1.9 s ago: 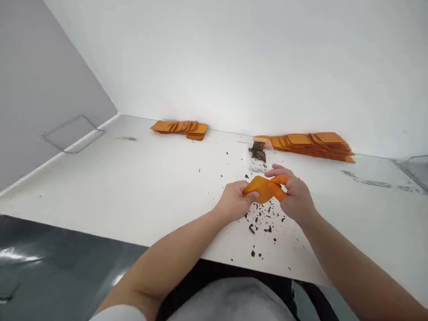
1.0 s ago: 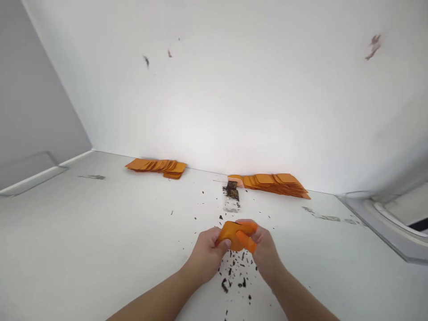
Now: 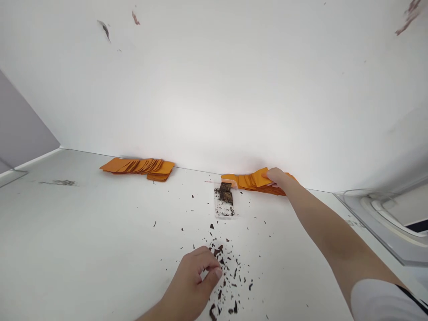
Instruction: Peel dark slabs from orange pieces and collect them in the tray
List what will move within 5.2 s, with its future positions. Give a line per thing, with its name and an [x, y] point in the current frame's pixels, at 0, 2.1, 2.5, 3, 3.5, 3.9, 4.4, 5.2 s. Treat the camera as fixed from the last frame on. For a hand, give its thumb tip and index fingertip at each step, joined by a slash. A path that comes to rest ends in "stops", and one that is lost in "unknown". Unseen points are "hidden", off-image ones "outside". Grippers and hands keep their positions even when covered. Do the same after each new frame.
orange paper pouch: hidden hidden hidden hidden hidden [160, 178] [190, 217] [226, 270]
orange paper pouch: hidden hidden hidden hidden hidden [156, 176] [160, 185] [160, 185]
left hand: [216, 267]/[216, 280] [164, 175]/[165, 174] [166, 176]/[168, 177] [159, 176]/[162, 178] [156, 181]/[162, 180] [165, 188]/[168, 192] [186, 208]/[186, 211] [233, 271]/[237, 270]
right hand: [263, 174]/[266, 176] [275, 220]/[281, 213] [276, 221]/[282, 213] [274, 222]/[280, 214] [273, 223]/[280, 215] [273, 221]/[277, 216] [271, 225]/[274, 218] [230, 278]/[229, 284]

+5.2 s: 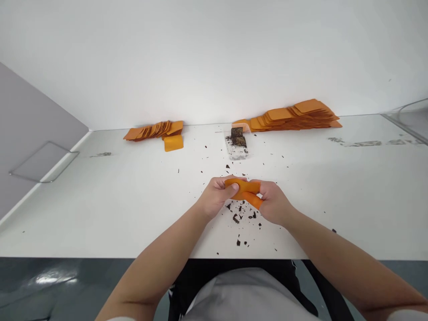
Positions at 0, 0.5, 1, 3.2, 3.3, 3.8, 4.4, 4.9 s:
orange paper pouch: [238, 188] [234, 182] [238, 187] [253, 199] [245, 188] stops
dark pressed slab: [239, 141] [239, 141] [239, 141] [245, 135] [249, 141] [252, 207] [252, 206] [254, 202]
left hand: [242, 185]/[248, 186] [237, 181]/[232, 186] [238, 188]/[239, 192] [249, 203]/[246, 206] [244, 196]/[244, 200] [236, 194]/[242, 193] [234, 197]/[244, 195] [232, 197]/[244, 195]
right hand: [243, 193]/[244, 199] [243, 190]/[239, 187] [248, 188]/[246, 179] [251, 134]/[254, 126] [257, 137]/[259, 132] [267, 205]/[267, 210] [267, 205]/[263, 210] [265, 199]/[265, 204]

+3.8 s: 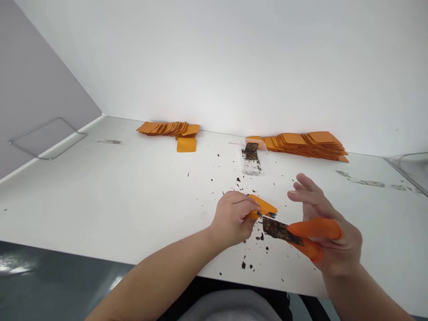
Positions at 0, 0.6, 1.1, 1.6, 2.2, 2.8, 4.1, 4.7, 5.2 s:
orange paper pouch: [261, 207] [261, 208] [261, 208] [260, 212] [262, 217] [256, 216] [255, 213] [261, 212] [261, 213]
dark pressed slab: [281, 231] [278, 230] [278, 226] [278, 221] [278, 218] [273, 215] [263, 212] hidden hidden
left hand: [253, 211]/[260, 212] [249, 214]/[262, 214] [248, 214]/[262, 215] [251, 215]/[262, 217] [251, 218]/[263, 221] [260, 216]/[264, 221] [261, 214]/[262, 218] [261, 216]/[263, 220] [254, 214]/[252, 222]
right hand: [291, 231]/[295, 237] [289, 230]/[290, 236] [286, 223]/[289, 229] [285, 219]/[289, 222] [283, 216]/[288, 220] [281, 215]/[285, 218] [269, 212]/[261, 210] [271, 209]/[268, 213] [269, 207]/[266, 213]

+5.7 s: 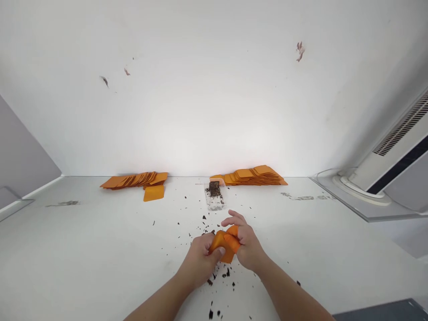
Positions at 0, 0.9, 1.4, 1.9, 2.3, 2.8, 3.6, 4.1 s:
orange paper pouch: [224, 246] [220, 233] [241, 207] [253, 169] [257, 170] [260, 168] stops
left hand: [219, 249]/[219, 255] [218, 237]/[216, 245] [219, 242]/[218, 245] [216, 248]/[219, 250] [216, 247]/[219, 251] [212, 241]/[215, 247] [164, 194]/[155, 196] [159, 193]/[148, 190]

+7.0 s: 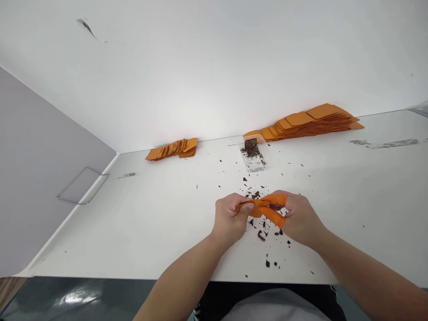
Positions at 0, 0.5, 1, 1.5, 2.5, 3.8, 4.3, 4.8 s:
dark pressed slab: hidden hidden [251, 151] [253, 150] [254, 147] [257, 159] [261, 163] [266, 156]
left hand: [252, 202]/[254, 206] [254, 207]/[254, 211] [257, 211]/[256, 216] [257, 209]/[254, 215] stops
right hand: [264, 208]/[259, 206] [265, 212]/[262, 202] [266, 151]/[267, 146] [253, 159]/[254, 148] [257, 142]/[263, 146] [262, 161]/[257, 162] [263, 159]/[260, 159] [271, 153]/[269, 153]

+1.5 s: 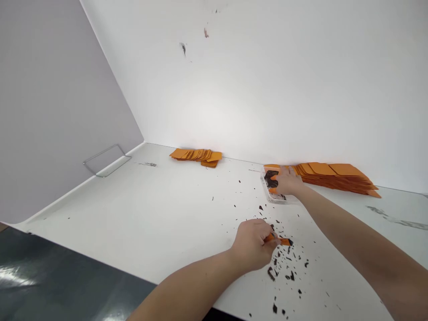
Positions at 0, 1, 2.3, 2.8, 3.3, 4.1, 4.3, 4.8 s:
dark pressed slab: [272, 182] [274, 179] [276, 192] [280, 197] [287, 192] [306, 235] [307, 260] [295, 264]
left hand: [276, 241]/[272, 247] [276, 241]/[274, 247] [276, 239]/[274, 244] [278, 238]/[272, 246] [278, 239]/[272, 246] [278, 235]/[279, 236] [277, 234]/[279, 237] [281, 243]/[282, 242]
right hand: [270, 190]/[272, 180] [278, 176]/[282, 181] [280, 196]/[274, 195] [282, 194]/[279, 192] [292, 191]/[290, 190] [326, 239]/[326, 242] [324, 263]/[332, 272] [309, 268]/[319, 278]

